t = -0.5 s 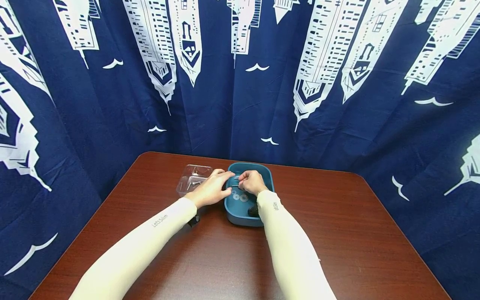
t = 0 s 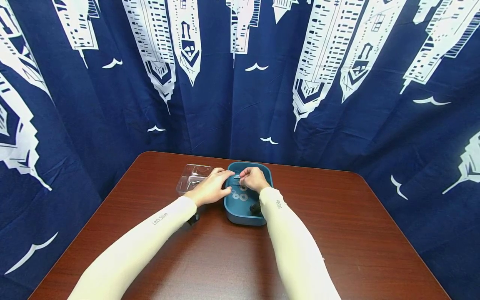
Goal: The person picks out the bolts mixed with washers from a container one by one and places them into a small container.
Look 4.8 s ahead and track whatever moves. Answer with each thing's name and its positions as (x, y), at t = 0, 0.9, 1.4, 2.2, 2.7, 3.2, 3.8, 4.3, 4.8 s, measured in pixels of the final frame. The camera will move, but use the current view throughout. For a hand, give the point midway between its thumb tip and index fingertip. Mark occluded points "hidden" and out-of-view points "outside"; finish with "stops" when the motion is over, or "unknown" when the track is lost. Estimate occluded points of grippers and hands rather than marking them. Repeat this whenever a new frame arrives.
small silver bolt: (236, 177) (237, 174) (235, 170) (227, 167) (224, 168) (222, 168) (218, 168) (211, 167) (202, 166)
left hand: (238, 181) (231, 177) (224, 176) (208, 173) (198, 174) (192, 176) stops
right hand: (246, 180) (246, 173) (244, 169) (237, 167) (233, 167) (231, 167) (227, 167) (221, 166) (213, 167)

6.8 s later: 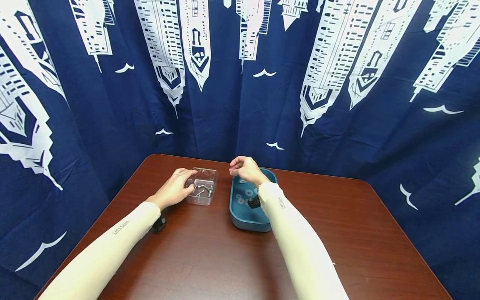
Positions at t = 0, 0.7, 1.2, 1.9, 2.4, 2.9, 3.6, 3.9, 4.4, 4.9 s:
left hand: (201, 179) (211, 177) (219, 176) (234, 176) (241, 178) stops
right hand: (236, 170) (244, 171) (248, 172) (253, 175) (255, 176) (255, 178) (251, 181) stops

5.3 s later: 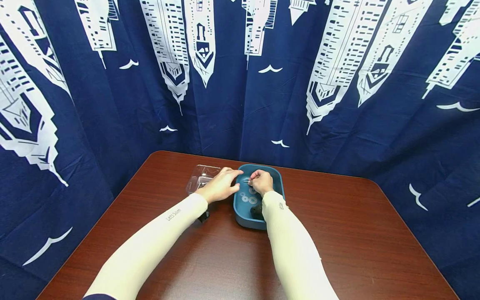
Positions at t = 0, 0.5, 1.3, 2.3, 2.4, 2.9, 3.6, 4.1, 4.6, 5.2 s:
small silver bolt: (247, 181) (247, 180) (251, 178) (250, 175) (250, 174) (249, 174) (247, 172) (246, 171) (245, 169) (241, 167)
left hand: (247, 178) (246, 178) (248, 178) (245, 177) (245, 176) (238, 175) (222, 173) (210, 170) (204, 171) (202, 175)
right hand: (255, 181) (255, 181) (259, 177) (258, 173) (258, 173) (258, 173) (256, 172) (256, 171) (254, 169) (251, 166)

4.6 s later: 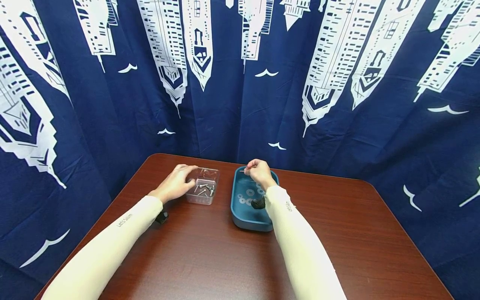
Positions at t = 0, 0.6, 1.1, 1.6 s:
small silver bolt: (241, 171) (238, 168) (230, 164) (218, 165)
right hand: (251, 171) (248, 168) (239, 165) (229, 165)

